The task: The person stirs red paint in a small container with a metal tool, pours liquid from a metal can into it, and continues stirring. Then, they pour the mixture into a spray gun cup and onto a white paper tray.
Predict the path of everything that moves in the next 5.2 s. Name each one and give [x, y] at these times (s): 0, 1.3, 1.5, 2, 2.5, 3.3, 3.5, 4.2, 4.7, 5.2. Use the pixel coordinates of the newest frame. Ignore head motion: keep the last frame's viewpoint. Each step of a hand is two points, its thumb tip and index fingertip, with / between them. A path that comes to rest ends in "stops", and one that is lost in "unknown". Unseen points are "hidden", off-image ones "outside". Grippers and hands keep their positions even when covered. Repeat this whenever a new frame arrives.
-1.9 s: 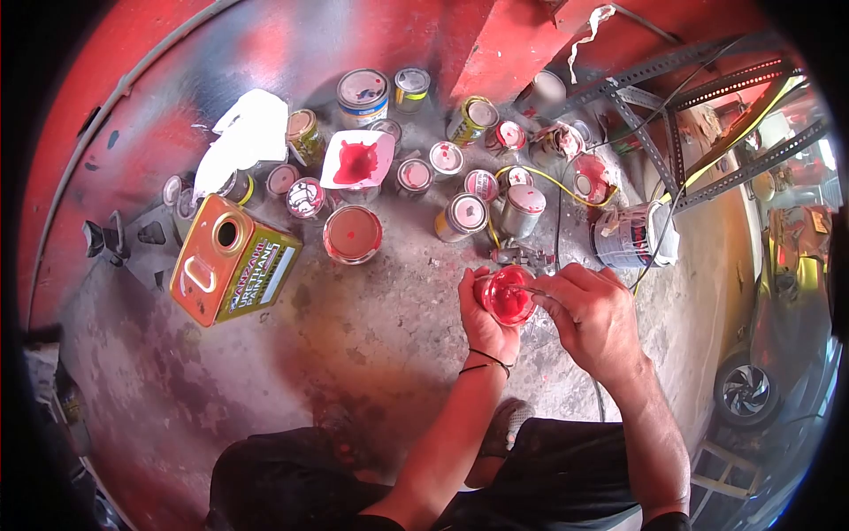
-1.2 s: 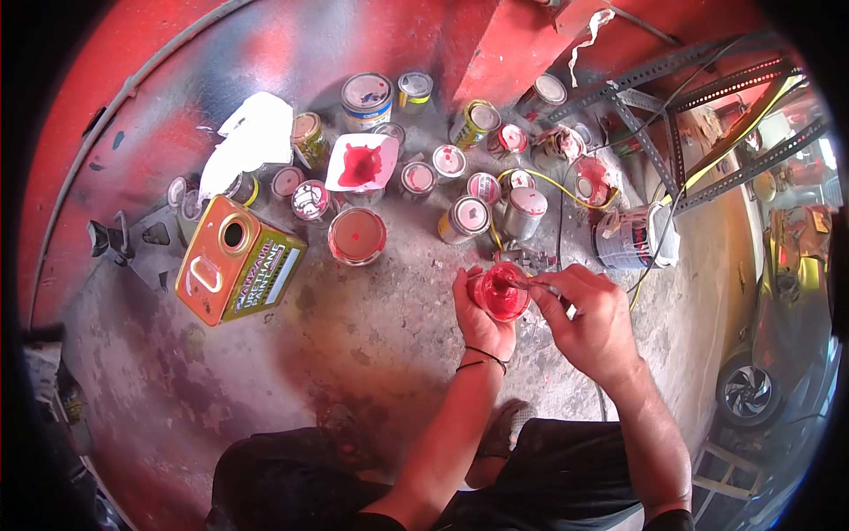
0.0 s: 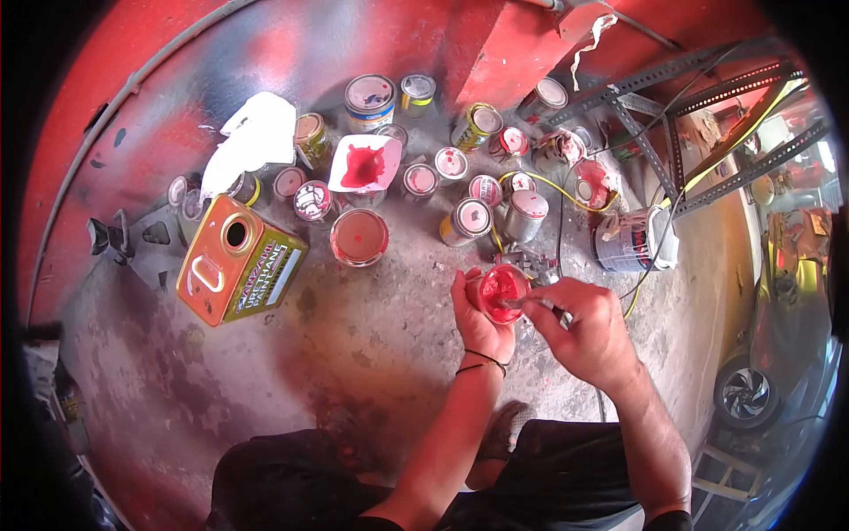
small clear cup of red paint: [501, 293] [501, 292] [499, 293] [499, 293] [497, 292] [498, 295] [493, 289] [486, 280] [480, 275] [479, 279]
flat metal stirring tool: [521, 303] [521, 297] [519, 300] [522, 289] [522, 297] [511, 292] [515, 302] [507, 293] [498, 274] [496, 272]
left hand: [453, 275]/[477, 270] [452, 276]/[479, 269] [452, 275]/[479, 269] [452, 275]/[478, 270] [451, 275]/[477, 269] [450, 276]/[475, 271] [448, 274]/[474, 267] [442, 271]/[465, 260] [433, 269]/[457, 254] [435, 268]/[456, 256]
right hand: [536, 312]/[536, 303] [533, 300]/[536, 292] [534, 302]/[536, 294] [533, 300]/[535, 291] [531, 301]/[531, 290] [521, 303]/[515, 291] [535, 311]/[524, 296] [517, 297]/[518, 283] [508, 285]/[511, 271] [508, 286]/[507, 274]

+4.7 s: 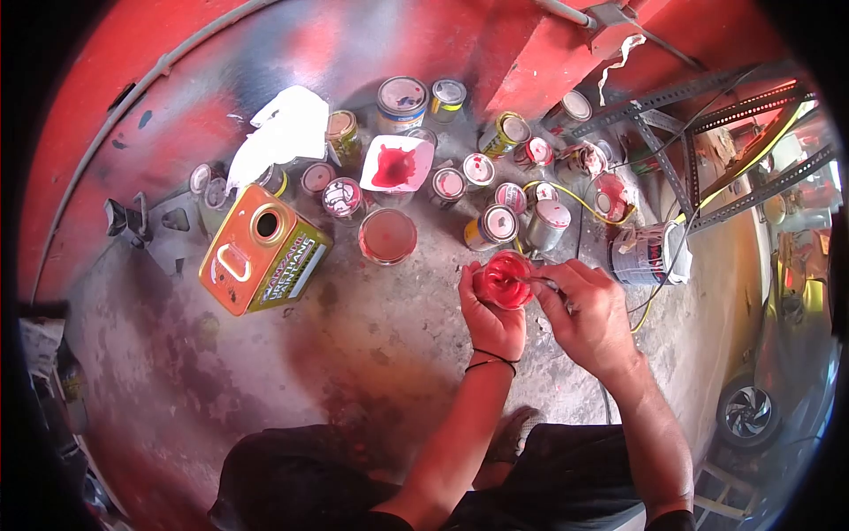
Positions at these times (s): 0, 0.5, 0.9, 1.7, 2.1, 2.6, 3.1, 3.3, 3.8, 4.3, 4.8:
small clear cup of red paint: [505, 280] [505, 284] [503, 281] [492, 269] [475, 266] [488, 273] [471, 269] [466, 266] [471, 262] [462, 266] [453, 274]
flat metal stirring tool: [529, 279] [528, 277] [523, 292] [540, 297] [539, 303] [522, 285] [536, 293] [539, 287] [513, 282] [538, 291] [515, 299]
left hand: [460, 271]/[484, 258] [463, 271]/[483, 261] [460, 267]/[476, 261] [450, 256]/[471, 249] [433, 255]/[449, 254] [441, 260]/[465, 250] [425, 258]/[455, 244] [420, 258]/[448, 244] [425, 254]/[452, 238] [415, 258]/[444, 241] [409, 263]/[429, 256]
right hand: [538, 290]/[541, 276] [538, 290]/[538, 280] [535, 303]/[529, 283] [573, 335]/[567, 311] [587, 342]/[580, 323] [565, 302]/[554, 297] [583, 311]/[573, 307] [588, 309]/[579, 300] [556, 323]/[549, 300] [583, 323]/[578, 304] [565, 312]/[554, 308]

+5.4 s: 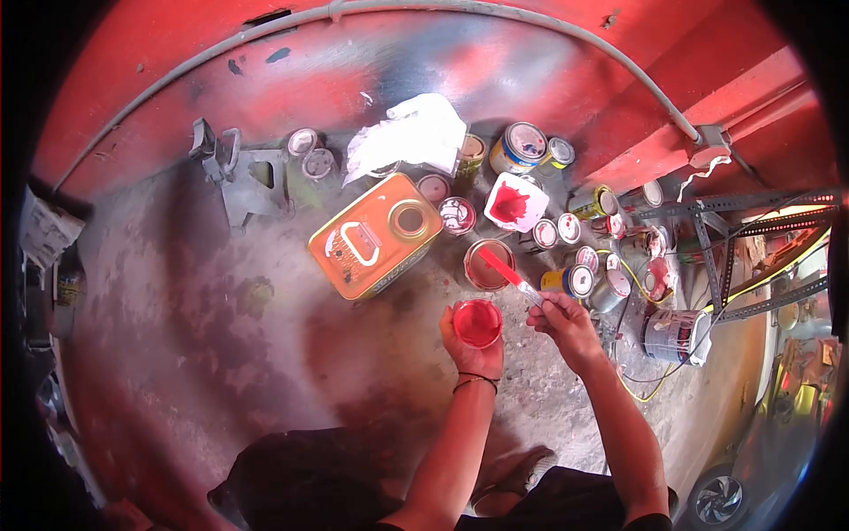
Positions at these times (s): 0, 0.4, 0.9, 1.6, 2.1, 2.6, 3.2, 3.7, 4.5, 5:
small clear cup of red paint: [476, 324] [470, 325] [478, 329] [502, 341] [517, 343] [515, 344] [529, 343] [511, 343] [431, 336] [433, 333]
flat metal stirring tool: [508, 273] [493, 269] [497, 275] [491, 270] stops
spray gun with metal cup: [601, 300] [601, 300] [601, 300] [601, 300] [601, 300] [601, 300] [601, 300] [581, 352] [486, 328] [486, 333]
round spray gun cup lid: [618, 283] [618, 283] [618, 283] [616, 280] [619, 275] [594, 249] [586, 247] stops
left hand: [444, 308]/[462, 305] [436, 309]/[458, 306] [449, 312]/[469, 309] [476, 322]/[495, 320] [498, 323]/[511, 324] [492, 322]/[506, 323] [508, 321]/[522, 322] [491, 325]/[506, 322] [402, 327]/[417, 318] [404, 324]/[419, 315]
right hand: [545, 303]/[536, 297] [527, 288]/[519, 283] [544, 296]/[552, 288] [607, 293]/[622, 284] [609, 290]/[626, 270] [591, 270]/[597, 232] [610, 335]/[613, 319] [576, 374]/[578, 362] [490, 361]/[496, 353] [507, 354]/[518, 339]

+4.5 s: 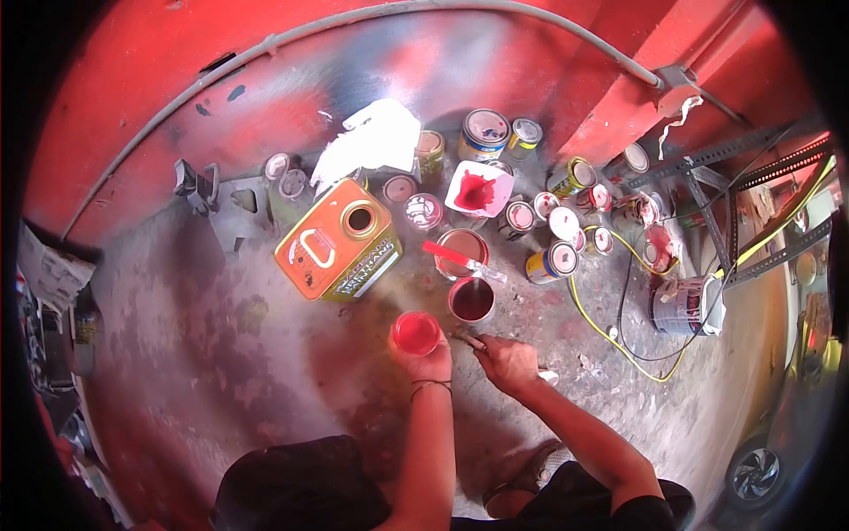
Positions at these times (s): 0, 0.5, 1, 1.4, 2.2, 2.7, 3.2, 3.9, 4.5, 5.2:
small clear cup of red paint: [415, 335] [418, 331] [417, 333] [416, 326] [390, 318] [429, 321] [574, 221] [415, 302] [422, 280] [444, 283]
red-stained white paper strainer: [479, 190] [479, 190] [479, 190] [485, 239] [474, 300] [506, 318] [566, 352] [477, 297] stops
left hand: [386, 328]/[399, 318] [388, 325]/[402, 314] [384, 325]/[400, 315] [381, 320]/[399, 308] [359, 307]/[374, 295] [400, 294]/[422, 266] [552, 344]/[556, 166] [443, 336]/[433, 278] [440, 313]/[434, 262] [446, 312]/[454, 267]
right hand: [476, 354]/[481, 345] [488, 344]/[498, 327] [511, 177]/[519, 183] [525, 227]/[532, 235] [489, 304]/[501, 262] [461, 351]/[444, 287] [635, 285]/[640, 183] [505, 281]/[521, 264] [510, 277]/[511, 280] [512, 278]/[514, 284]

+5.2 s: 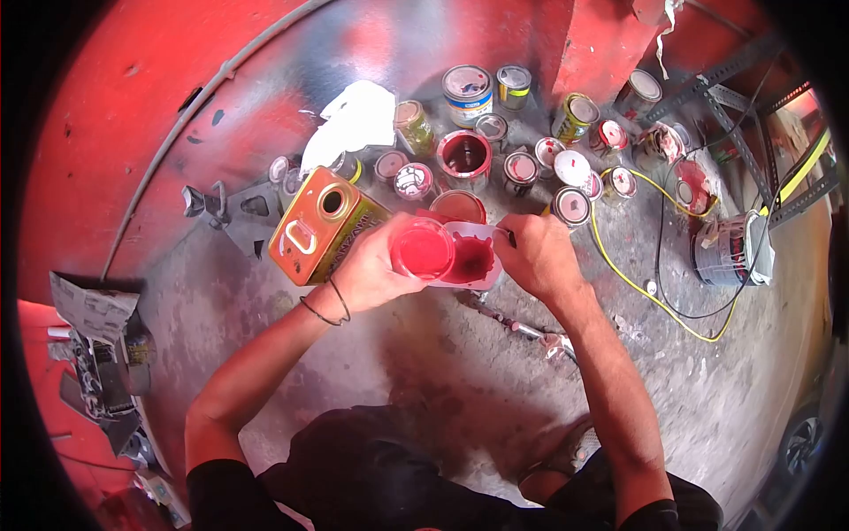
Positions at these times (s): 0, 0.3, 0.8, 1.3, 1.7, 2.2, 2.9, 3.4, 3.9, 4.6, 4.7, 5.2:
small clear cup of red paint: [421, 250] [433, 249] [436, 252] [437, 253] [435, 252] [434, 251] [434, 246] [421, 233] [454, 177] [502, 192] [499, 197] [492, 205]
left hand: [428, 280]/[428, 232] [435, 272]/[437, 226] [435, 272]/[439, 226] [433, 273]/[438, 227] [428, 269]/[437, 224] [427, 268]/[434, 226] [435, 267]/[436, 224] [448, 263]/[431, 211] [484, 209]/[460, 141] [384, 309]/[387, 294] [389, 316]/[395, 308] [429, 254]/[429, 249]
right hand: [502, 235]/[508, 241] [500, 236]/[508, 241] [500, 237]/[507, 242] [502, 238]/[508, 243] [502, 239]/[508, 243] [502, 239]/[507, 243] [501, 237]/[510, 243] [488, 228]/[503, 228] [462, 204]/[436, 141] [517, 207]/[495, 165] [518, 211]/[493, 173] [512, 219]/[485, 182]

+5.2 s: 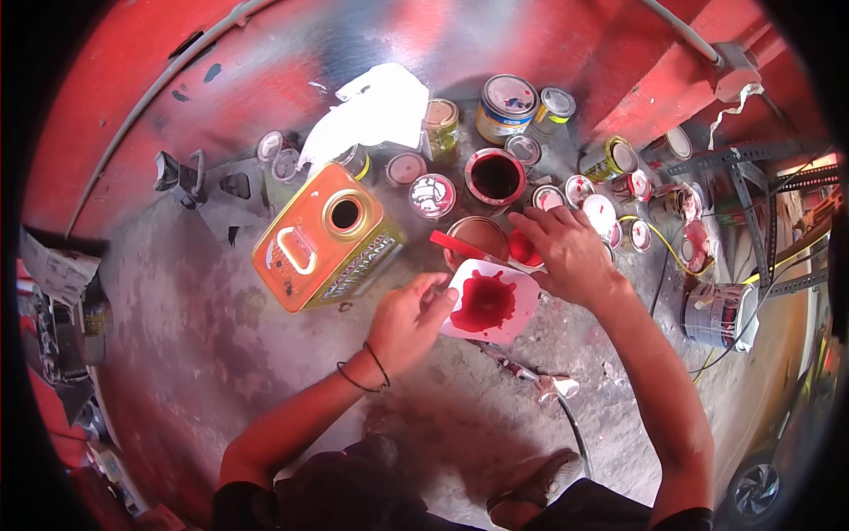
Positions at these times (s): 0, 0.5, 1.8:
spray gun with metal cup: [494, 349] [496, 352] [556, 381]
red-stained white paper strainer: [488, 301] [489, 303] [620, 344]
left hand: [450, 293]/[445, 283] [455, 294]/[454, 291] [592, 328]/[586, 327]
right hand: [541, 265]/[524, 220] [501, 373]/[502, 348] [564, 402]/[563, 376]

